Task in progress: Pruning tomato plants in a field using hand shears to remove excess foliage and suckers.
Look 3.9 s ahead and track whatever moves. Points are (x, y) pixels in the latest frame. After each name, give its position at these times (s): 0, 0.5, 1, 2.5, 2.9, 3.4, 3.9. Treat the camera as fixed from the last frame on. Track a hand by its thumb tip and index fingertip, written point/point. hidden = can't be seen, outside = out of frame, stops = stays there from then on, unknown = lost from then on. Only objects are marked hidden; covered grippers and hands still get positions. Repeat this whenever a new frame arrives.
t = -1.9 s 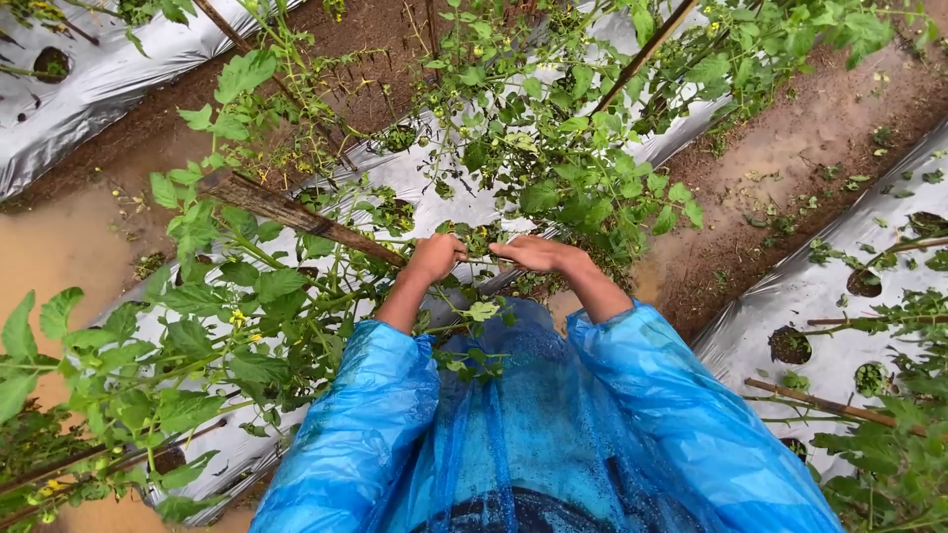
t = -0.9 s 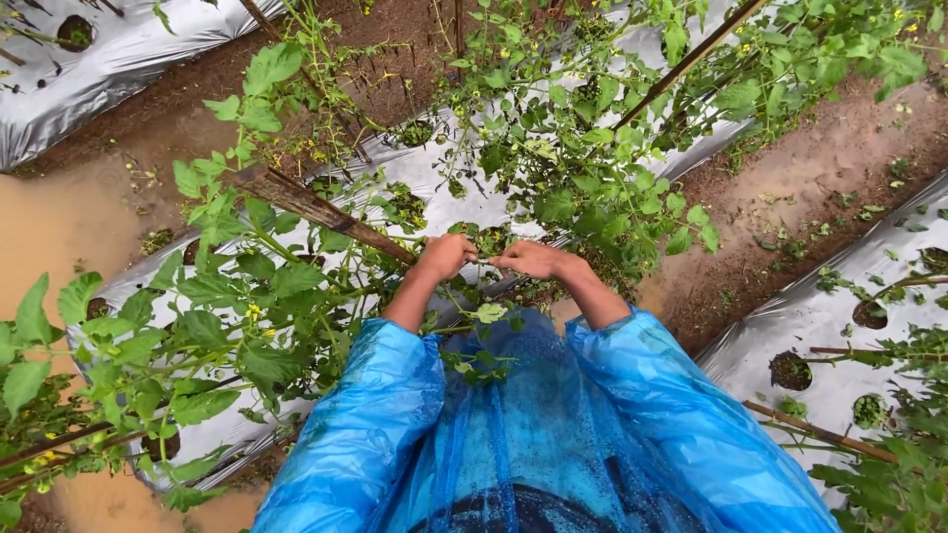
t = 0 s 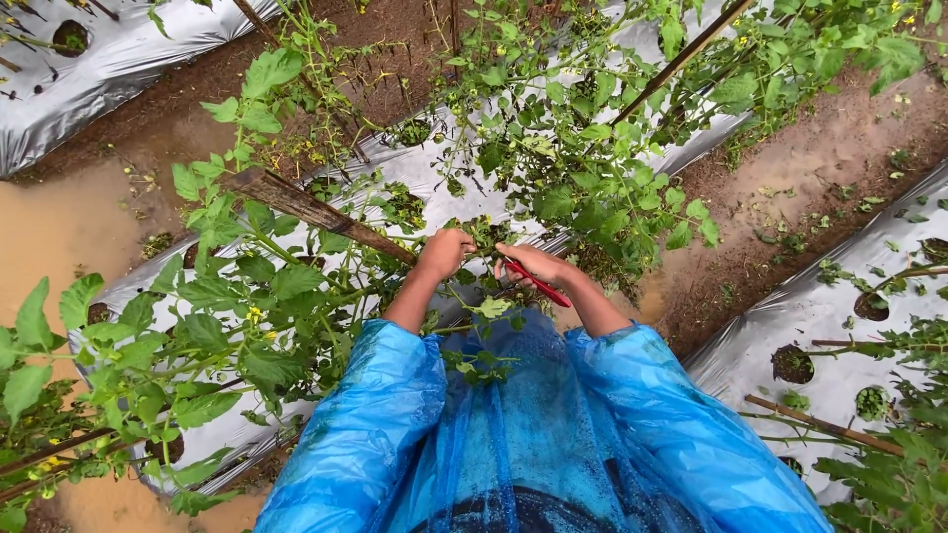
left hand: (472, 249)/(475, 252) (472, 248)/(474, 251) (465, 250)/(472, 251) (470, 233)/(473, 229) (471, 236)/(476, 230) (469, 231)/(472, 227) (441, 237)/(456, 211)
right hand: (494, 240)/(505, 271) (499, 249)/(511, 276) (483, 257)/(501, 271) (481, 254)/(497, 262) (471, 253)/(503, 259) (462, 250)/(492, 263) (489, 253)/(498, 252)

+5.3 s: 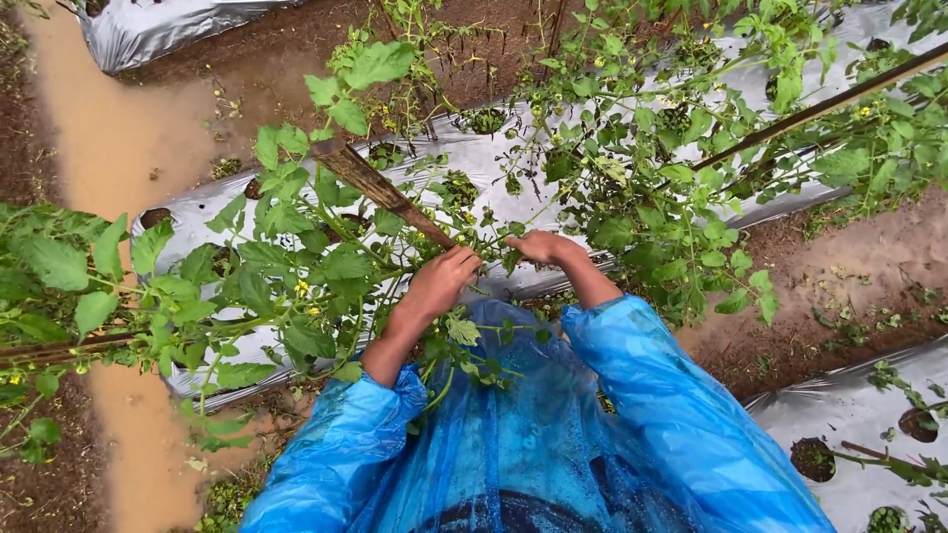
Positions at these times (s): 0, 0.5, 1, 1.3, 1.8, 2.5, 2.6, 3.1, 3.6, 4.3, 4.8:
red-handled pruning shears: hidden hidden hidden (551, 282) (533, 280) (520, 280) (526, 283) (499, 267) (511, 282) (519, 273) (524, 266)
right hand: (505, 240)/(524, 261) (511, 239)/(526, 260) (517, 243)/(524, 264) (515, 225)/(518, 252) (497, 251)/(518, 249) (494, 262)/(509, 264) (495, 264)/(508, 269) (489, 271)/(497, 268) (490, 260)/(497, 272) (502, 269)/(502, 259) (521, 275)/(528, 275)

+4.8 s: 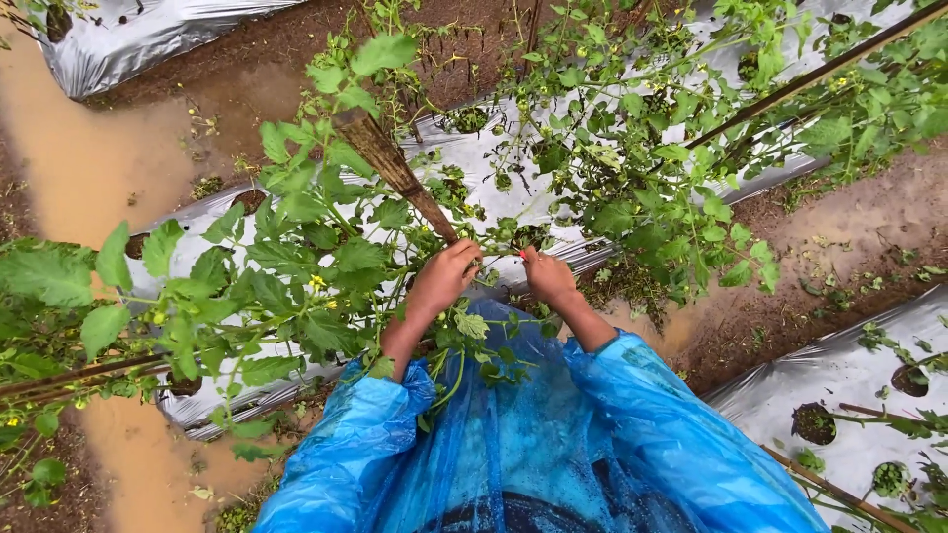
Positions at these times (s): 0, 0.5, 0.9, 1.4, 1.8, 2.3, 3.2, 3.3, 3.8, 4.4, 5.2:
red-handled pruning shears: (526, 256) (524, 280) (525, 282) (524, 283) (533, 292) (498, 227) (563, 214) (575, 209) (486, 233) (478, 241) (448, 285)
left hand: (476, 273)/(482, 259) (478, 271)/(483, 258) (478, 270)/(484, 257) (479, 271)/(484, 257) (480, 269)/(484, 258) (478, 274)/(482, 263) (472, 273)/(477, 264) (472, 274)/(475, 266) (474, 253)/(466, 264) (403, 214)/(391, 193) (379, 229)/(378, 208)
right hand: (523, 265)/(530, 265) (506, 249)/(507, 263) (502, 248)/(503, 262) (502, 251)/(503, 266) (504, 255)/(508, 269) (484, 236)/(493, 230) (546, 206)/(556, 207) (560, 199)/(568, 199) (459, 243)/(463, 235) (462, 254)/(461, 234) (432, 299)/(434, 270)

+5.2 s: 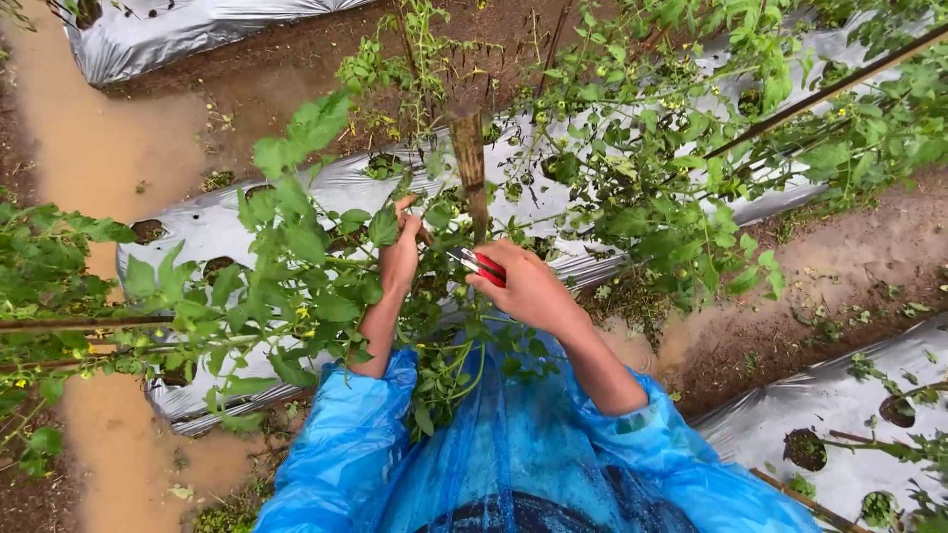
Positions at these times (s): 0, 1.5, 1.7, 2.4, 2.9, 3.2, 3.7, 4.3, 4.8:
red-handled pruning shears: (486, 268) (536, 283) (515, 270) (500, 265) (492, 268) (493, 268) (503, 270) (587, 220) (591, 226)
left hand: (413, 218)/(412, 198) (501, 265)/(489, 240) (484, 256)/(478, 245) (468, 247)/(477, 232) (466, 254)/(484, 238) (471, 255)/(478, 233) (480, 258)/(455, 239) (482, 250)/(490, 238) (536, 258)/(549, 237)
right hand: (471, 279)/(472, 254) (527, 293)/(528, 276) (512, 275)/(513, 262) (484, 274)/(499, 262) (470, 275)/(501, 277) (473, 273)/(503, 282) (482, 269)/(506, 286) (575, 226)/(583, 241) (577, 237)/(581, 238)

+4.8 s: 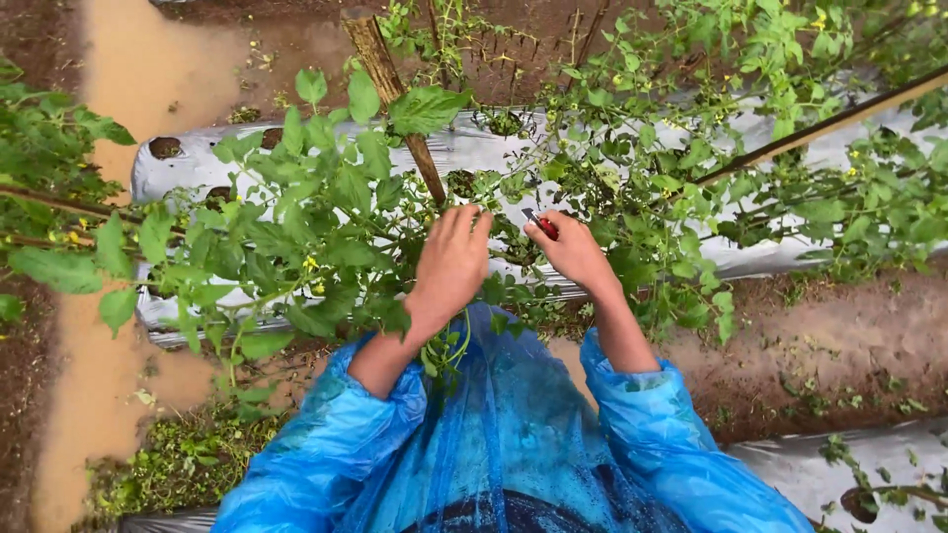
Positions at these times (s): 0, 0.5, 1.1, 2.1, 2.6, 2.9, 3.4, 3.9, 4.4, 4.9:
red-handled pruning shears: (544, 225) (547, 224) (539, 260) (523, 275) (524, 267) (532, 267) (511, 266) (500, 250) (534, 260) (512, 241)
left hand: (474, 241)/(492, 223) (472, 191)/(467, 177) (478, 214)/(482, 215) (488, 236)/(490, 232) (492, 226)/(498, 226) (481, 215)/(490, 217) (483, 204)/(484, 202) (488, 214)/(487, 212) (482, 213)/(487, 206) (485, 232)/(486, 210)
right hand: (526, 232)/(533, 235) (534, 228)/(536, 232) (516, 220)/(511, 245) (518, 235)/(519, 269) (523, 233)/(529, 264) (527, 226)/(519, 255) (494, 236)/(493, 244) (501, 203)/(489, 231) (530, 214)/(517, 243) (505, 217)/(511, 248)

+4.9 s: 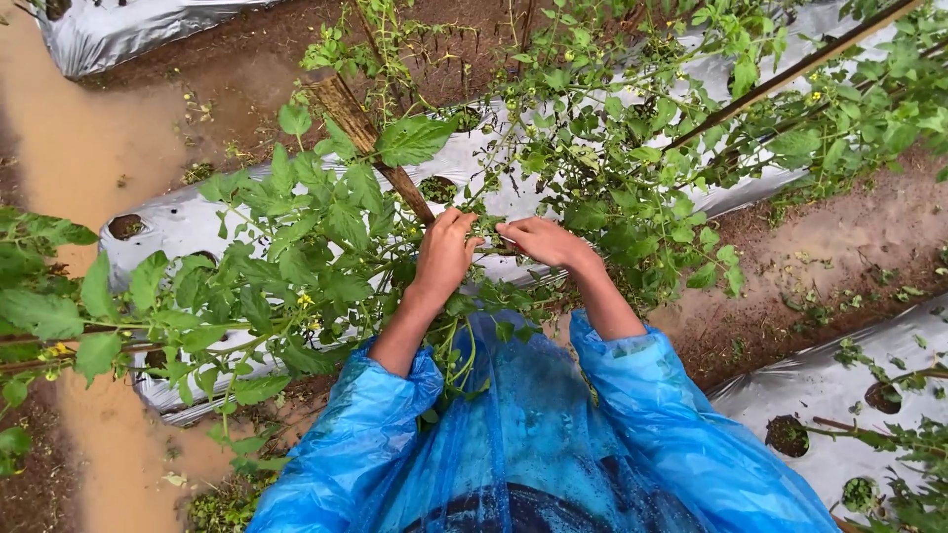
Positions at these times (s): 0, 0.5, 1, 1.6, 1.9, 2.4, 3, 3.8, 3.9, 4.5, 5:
red-handled pruning shears: (511, 246) (504, 248) (501, 248) (524, 260) (492, 248) (469, 241) (479, 250) (491, 262) (521, 263) (717, 253) (765, 236)
left hand: (481, 242)/(476, 221) (480, 246)/(488, 224) (463, 241)/(479, 215) (427, 242)/(442, 234) (416, 254)/(431, 253) (432, 237)/(438, 232) (441, 235)/(438, 234) (482, 238)/(477, 236) (493, 244)/(490, 235) (576, 209)/(591, 193) (802, 161)/(813, 163)
right hand: (499, 225)/(511, 252) (483, 235)/(511, 257) (486, 240)/(514, 256) (497, 238)/(506, 257) (477, 255)/(489, 264) (459, 261)/(465, 249) (446, 249)/(461, 251) (476, 267)/(493, 269) (502, 262)/(514, 269) (697, 242)/(700, 243) (745, 227)/(746, 226)

